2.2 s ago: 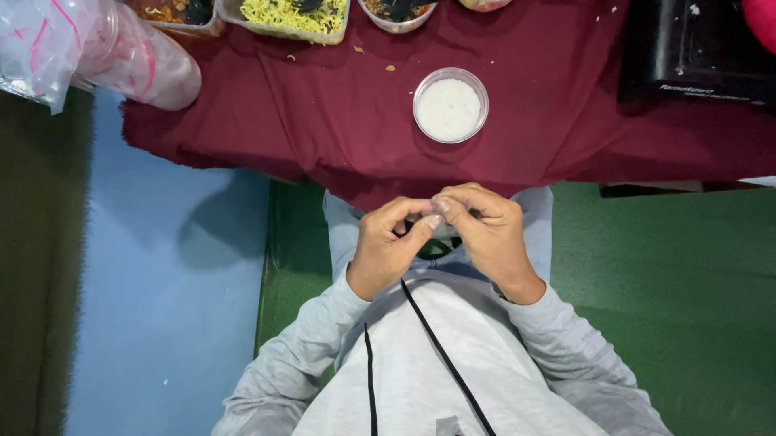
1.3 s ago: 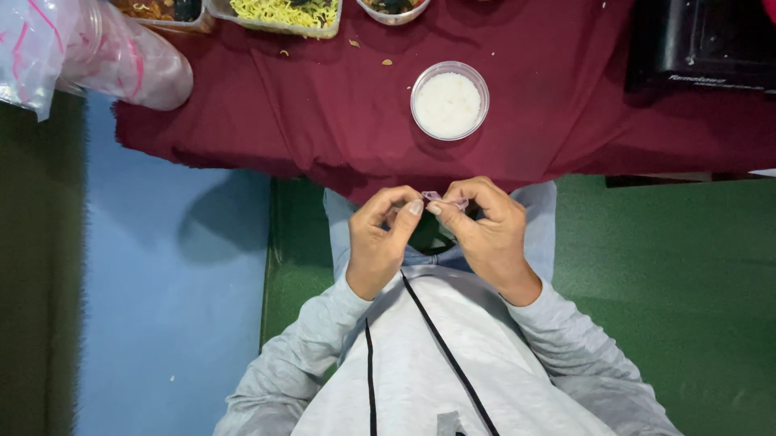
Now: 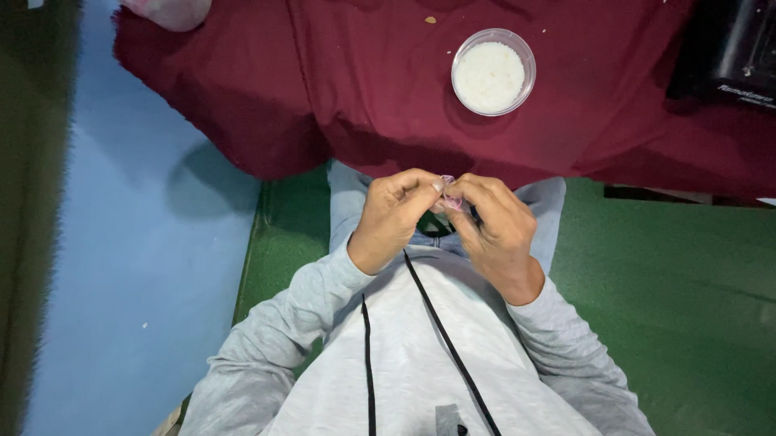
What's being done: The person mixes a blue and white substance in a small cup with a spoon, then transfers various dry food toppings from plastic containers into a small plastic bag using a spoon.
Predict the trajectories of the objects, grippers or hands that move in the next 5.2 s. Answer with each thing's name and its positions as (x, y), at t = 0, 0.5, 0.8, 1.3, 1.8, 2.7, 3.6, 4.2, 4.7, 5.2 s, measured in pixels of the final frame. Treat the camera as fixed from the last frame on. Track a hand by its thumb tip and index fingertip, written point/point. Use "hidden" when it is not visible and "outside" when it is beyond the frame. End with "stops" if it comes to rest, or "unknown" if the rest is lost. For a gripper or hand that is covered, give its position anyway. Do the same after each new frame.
small clear plastic zip bag: (446, 196) (444, 192) (442, 188) (436, 187) (430, 185) (442, 207) (436, 205) (437, 215) (437, 208) (433, 174)
left hand: (439, 183)/(448, 188) (438, 179)/(445, 185) (438, 177)/(443, 182) (432, 180)/(436, 184) (434, 194)/(435, 200) (461, 237)/(455, 183) (442, 213)/(440, 188) (454, 204)/(447, 184) (447, 199)/(440, 188) (456, 170)/(445, 168)
right hand: (445, 194)/(451, 189) (454, 195)/(452, 184) (446, 196)/(450, 187) (448, 191)/(444, 190) (448, 194)/(447, 188) (455, 205)/(453, 200) (451, 208)/(447, 207) (433, 212)/(440, 207) (442, 200)/(448, 197) (444, 174)/(446, 161)

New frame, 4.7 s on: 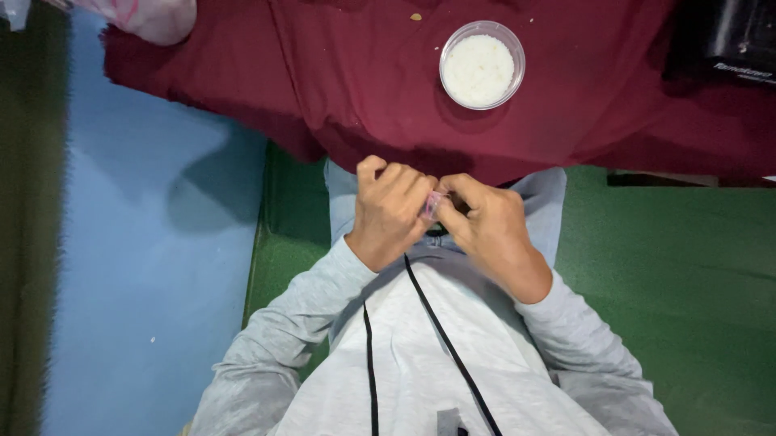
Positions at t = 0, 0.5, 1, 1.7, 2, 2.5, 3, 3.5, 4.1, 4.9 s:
small clear plastic zip bag: (432, 205) (424, 170) (384, 64) (395, 64) (397, 66) (393, 63) (396, 65) stops
left hand: (441, 195)/(434, 185) (447, 165)/(436, 164) (424, 52)/(405, 62) (432, 53)/(407, 68) stops
right hand: (436, 196)/(441, 193) (433, 170)/(435, 156) (514, 93)/(516, 79) outside outside outside outside outside outside outside

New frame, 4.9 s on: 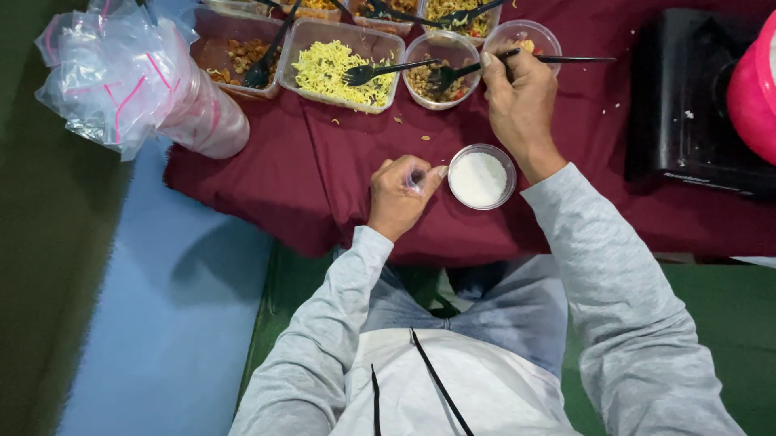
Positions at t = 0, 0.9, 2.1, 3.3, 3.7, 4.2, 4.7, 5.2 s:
black plastic spork: (468, 69) (482, 55) (472, 56) (489, 69) (514, 79) (518, 80) (508, 126) (492, 151)
right hand: (488, 55)/(486, 72) (492, 54)/(484, 59) (479, 55)/(470, 63) (505, 64)/(496, 76) (531, 74)/(523, 85) (540, 71)/(532, 80) (538, 113)/(528, 115) (514, 141)/(506, 141)

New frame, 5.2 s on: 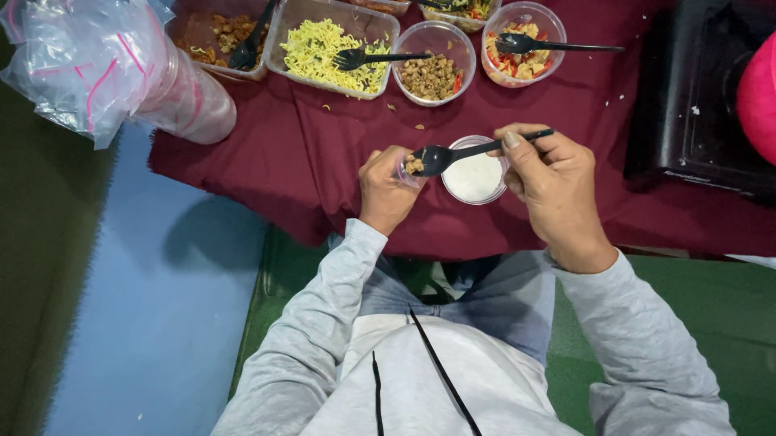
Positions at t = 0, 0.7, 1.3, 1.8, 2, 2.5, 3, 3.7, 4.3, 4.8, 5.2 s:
black plastic spork: (478, 149) (441, 178) (433, 180) (500, 96) (485, 70) (462, 49) (454, 56) (451, 64) (449, 62) (452, 66) (457, 62)
right hand: (505, 135)/(497, 134) (451, 184)/(443, 179) (448, 188)/(441, 182) (524, 100)/(515, 91) (507, 67)/(498, 63) (477, 44)/(471, 43) (476, 44)/(470, 45) (475, 47)/(467, 53) (469, 52)/(462, 53) (471, 52)/(467, 54) (476, 49)/(470, 55)

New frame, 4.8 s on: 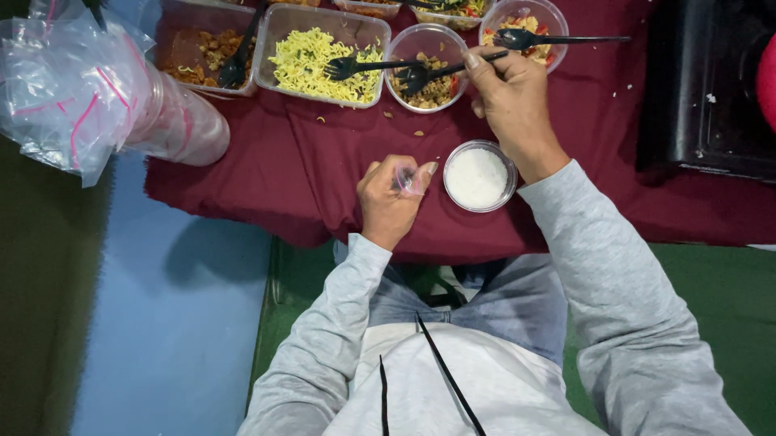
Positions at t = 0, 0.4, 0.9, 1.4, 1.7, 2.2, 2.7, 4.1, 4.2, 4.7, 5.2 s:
black plastic spork: (449, 70) (454, 67) (458, 73) (476, 79) (493, 87) (492, 131) (476, 158) (433, 207) (437, 208) (506, 116) (461, 70)
right hand: (469, 55)/(464, 57) (474, 52)/(468, 58) (484, 56)/(479, 69) (507, 63)/(504, 75) (528, 70)/(527, 85) (534, 109)/(523, 112) (510, 142)/(502, 142) (450, 222)/(446, 218) (454, 219)/(448, 215) (534, 124)/(529, 115) (479, 64)/(473, 61)

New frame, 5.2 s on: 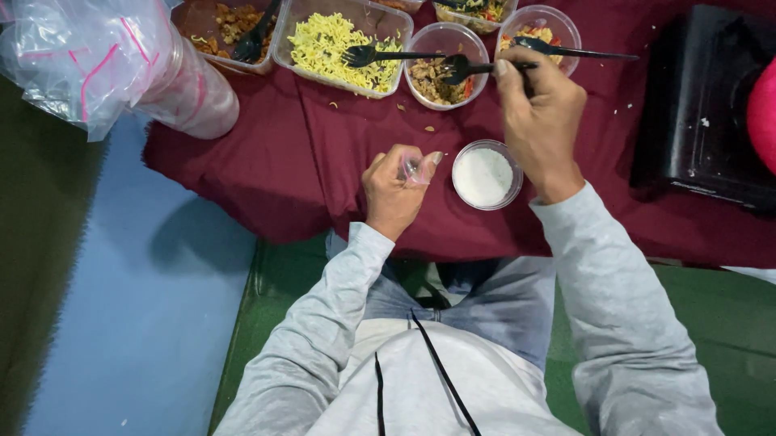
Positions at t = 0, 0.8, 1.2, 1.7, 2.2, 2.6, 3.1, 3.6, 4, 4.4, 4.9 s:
black plastic spork: (485, 68) (474, 67) (475, 67) (467, 69) (473, 71) (471, 74) (471, 74) (468, 78) (477, 76) (489, 81) (512, 87)
right hand: (503, 64)/(497, 60) (491, 61)/(484, 61) (496, 57)/(487, 60) (487, 60)/(480, 59) (497, 61)/(490, 60) (493, 61)/(486, 65) (495, 63)/(488, 63) (491, 68)/(484, 68) (507, 63)/(497, 70) (520, 67)/(512, 78) (543, 73)/(538, 83)

